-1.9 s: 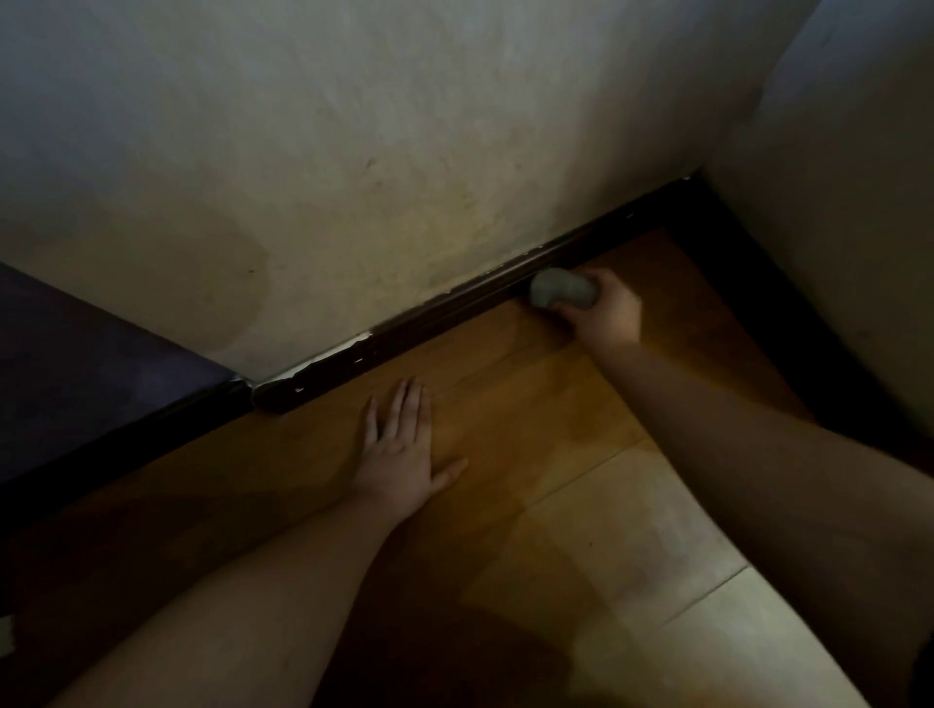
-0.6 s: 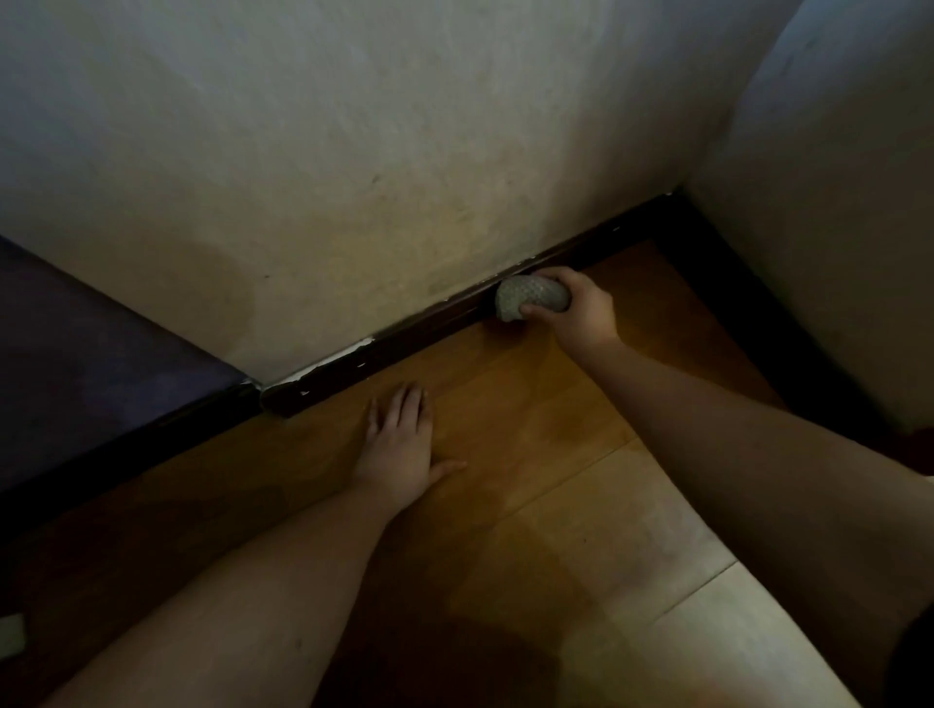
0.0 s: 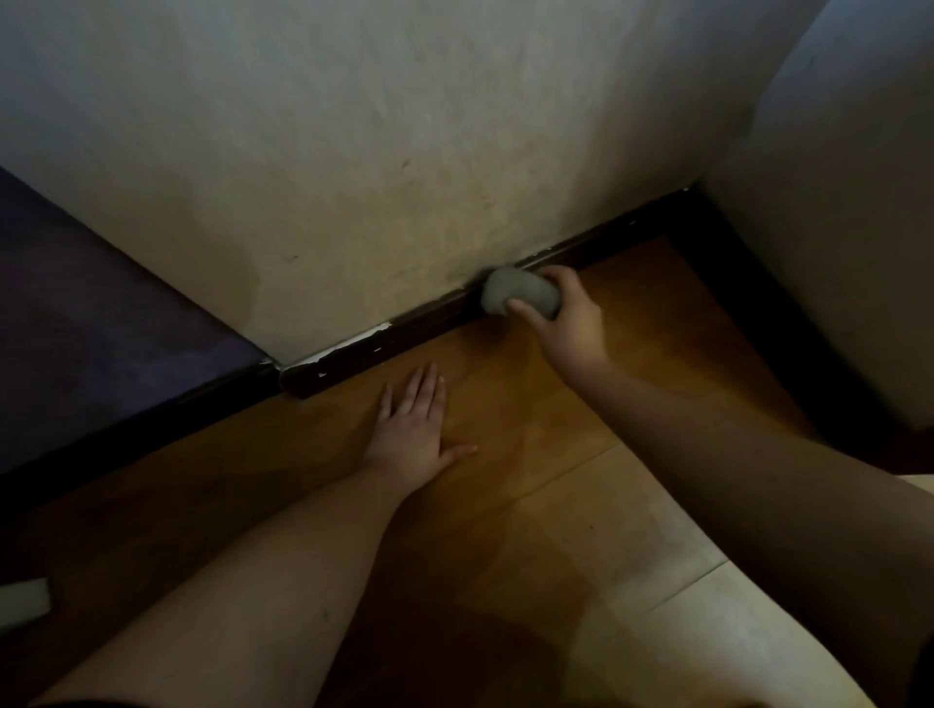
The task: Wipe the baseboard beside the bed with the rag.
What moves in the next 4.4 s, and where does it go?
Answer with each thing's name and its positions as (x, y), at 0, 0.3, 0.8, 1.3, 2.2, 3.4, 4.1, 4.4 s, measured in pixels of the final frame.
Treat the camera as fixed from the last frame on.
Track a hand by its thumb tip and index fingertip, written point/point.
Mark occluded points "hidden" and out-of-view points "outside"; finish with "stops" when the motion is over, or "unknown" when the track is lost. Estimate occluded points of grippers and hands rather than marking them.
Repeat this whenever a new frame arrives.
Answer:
gray textured rag: (520, 290) (450, 315) (606, 244) (669, 259) (628, 257) (678, 220) (579, 266) (712, 209)
left hand: (476, 441)/(439, 372) (475, 443)/(437, 372) (486, 434)/(465, 369) (528, 432)/(501, 344) stops
right hand: (512, 303)/(537, 276) (441, 329)/(459, 296) (597, 252)/(620, 232) (664, 270)/(694, 251) (619, 270)/(646, 247) (672, 232)/(695, 205) (573, 286)/(593, 252) (707, 217)/(714, 205)

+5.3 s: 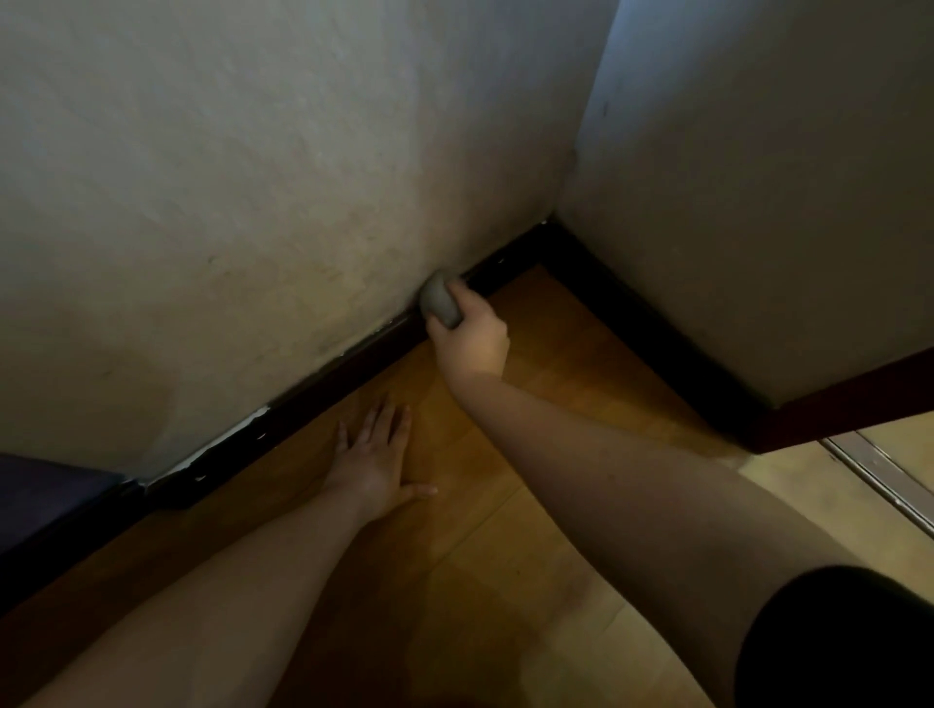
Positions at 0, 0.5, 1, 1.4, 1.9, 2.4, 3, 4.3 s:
gray textured rag: (441, 299) (529, 306) (544, 266) (543, 265) (610, 323) (696, 404) (718, 438) (550, 246)
left hand: (438, 486)/(404, 401) (444, 474)/(409, 399) (489, 462)/(458, 379) (484, 461)/(459, 378) (491, 455)/(468, 379) (562, 496)/(558, 403) (542, 476)/(545, 406) (495, 456)/(478, 375)
right hand: (431, 319)/(450, 280) (515, 325)/(543, 301) (533, 277)/(557, 262) (536, 272)/(556, 266) (606, 327)/(629, 325) (692, 409)/(720, 405) (712, 446)/(742, 443) (545, 254)/(561, 249)

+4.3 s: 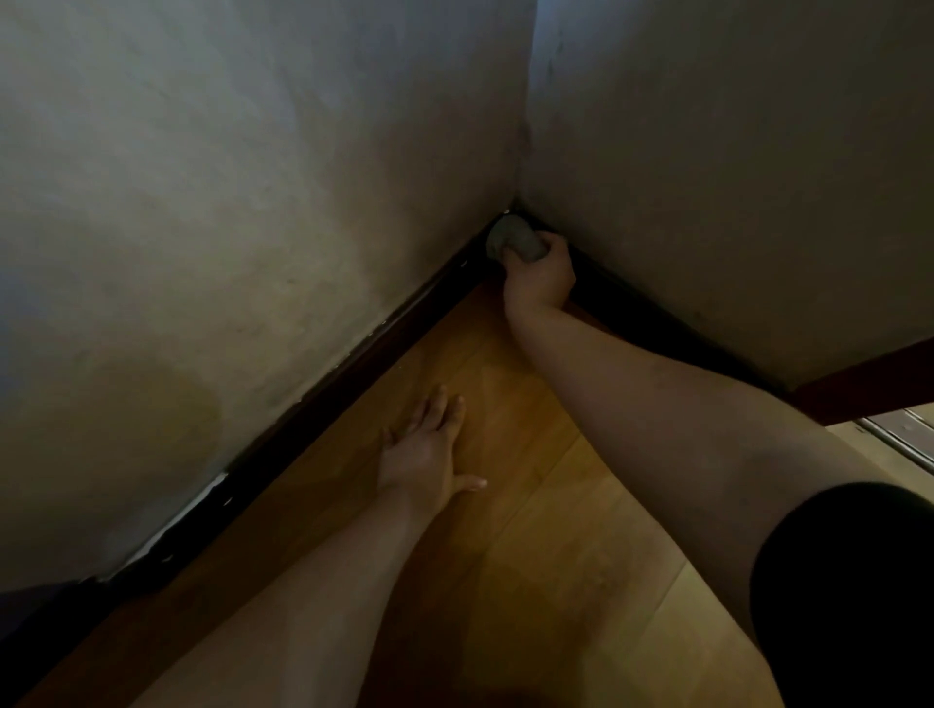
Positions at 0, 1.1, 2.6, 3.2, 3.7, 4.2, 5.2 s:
gray textured rag: (515, 238) (640, 331) (568, 270) (518, 204) (581, 252) (683, 327) (650, 410)
left hand: (486, 478)/(457, 392) (508, 469)/(501, 398) (478, 472)/(457, 392) (479, 486)/(459, 395) (480, 485)/(458, 395) (530, 496)/(526, 429) (535, 486)/(514, 413)
right hand: (510, 249)/(528, 239) (631, 341)/(657, 332) (559, 280)/(583, 266) (510, 216)/(533, 212) (579, 264)/(597, 259) (677, 337)/(703, 335) (636, 424)/(675, 404)

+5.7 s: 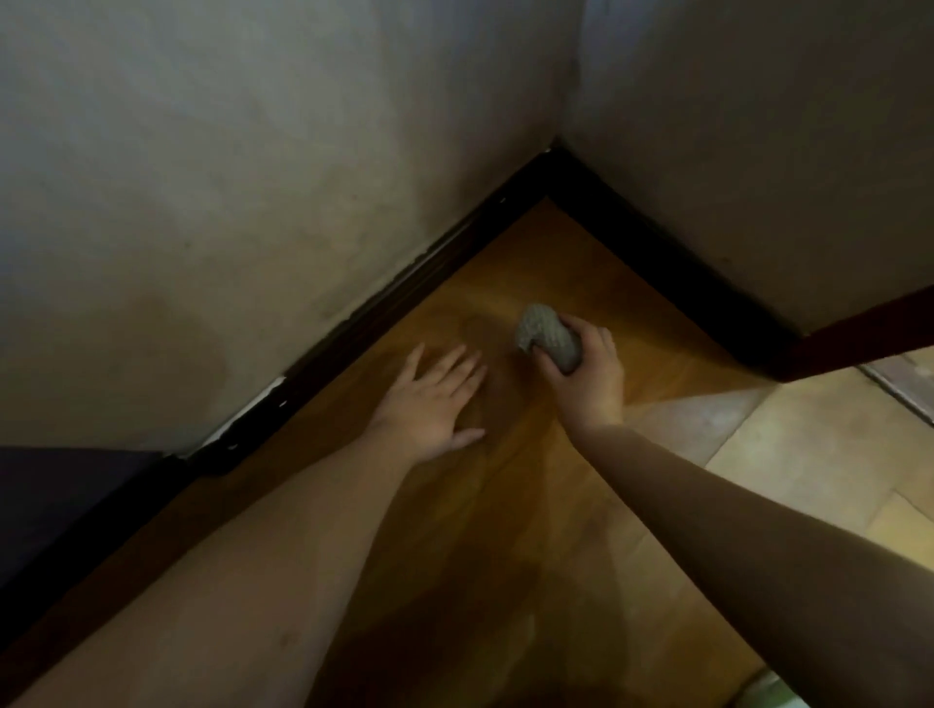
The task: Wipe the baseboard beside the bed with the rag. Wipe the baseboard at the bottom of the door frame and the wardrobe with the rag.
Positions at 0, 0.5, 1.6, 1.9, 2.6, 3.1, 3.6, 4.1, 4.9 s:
gray textured rag: (549, 334) (648, 448) hidden hidden hidden hidden hidden hidden hidden
left hand: (487, 422)/(481, 358) (513, 520)/(475, 415) unknown
right hand: (538, 352)/(560, 318) (628, 475)/(670, 414) unknown

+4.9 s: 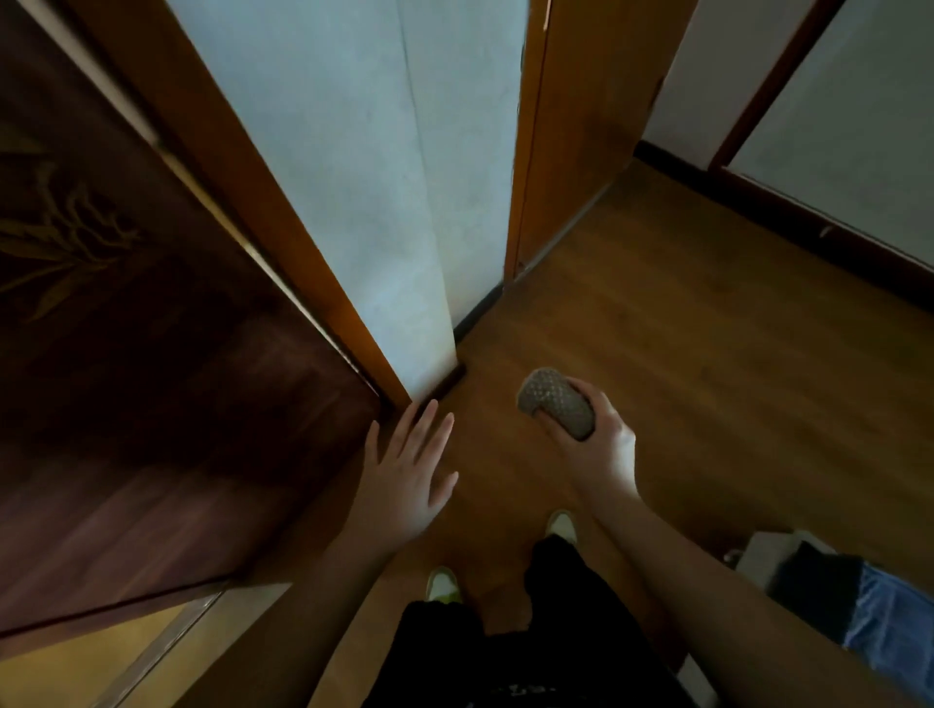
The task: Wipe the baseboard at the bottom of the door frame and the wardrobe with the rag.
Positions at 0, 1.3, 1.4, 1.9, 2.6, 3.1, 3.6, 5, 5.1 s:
gray textured rag: (556, 400) (459, 418) (458, 420) (441, 421) (466, 382) (474, 378) (431, 411) stops
left hand: (456, 473)/(447, 419) (458, 474)/(434, 438) (459, 481)/(434, 444) (461, 481)/(433, 445) (461, 482)/(435, 445) (460, 481)/(436, 443) (452, 475)/(428, 440) stops
right hand: (539, 417)/(564, 381) (453, 426)/(459, 411) (453, 425)/(458, 412) (437, 430)/(442, 415) (463, 390)/(467, 377) (470, 384)/(479, 373) (430, 416)/(431, 402) stops

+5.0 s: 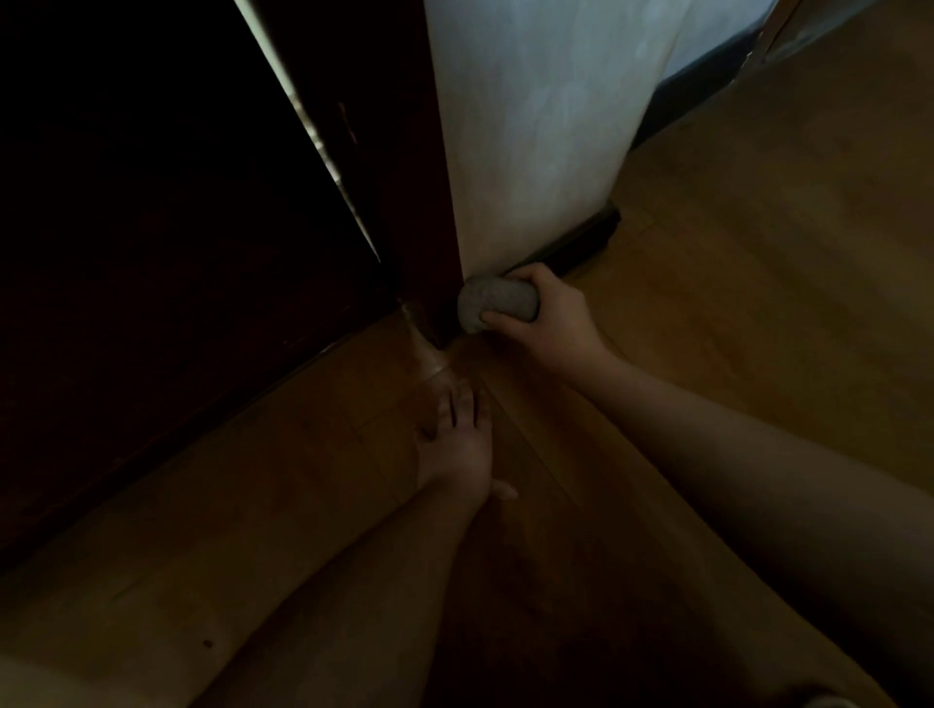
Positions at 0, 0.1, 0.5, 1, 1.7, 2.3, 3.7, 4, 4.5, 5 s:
gray textured rag: (496, 301) (500, 298) (644, 206) (674, 283) (753, 380) (752, 353) (609, 178) (695, 121) (760, 77) (613, 173)
left hand: (509, 495)/(475, 386) (510, 494)/(477, 386) (513, 493)/(477, 384) (517, 493)/(480, 384) (597, 411)/(598, 357) (621, 353)/(621, 303) (632, 309)/(624, 268) stops
right hand: (484, 317)/(507, 283) (487, 314)/(509, 281) (634, 217)/(663, 200) (655, 289)/(684, 273) (732, 386)/(761, 358) (735, 358)/(765, 330) (607, 195)/(617, 173) (686, 138)/(702, 113) (753, 88)/(784, 71) (610, 186)/(615, 161)

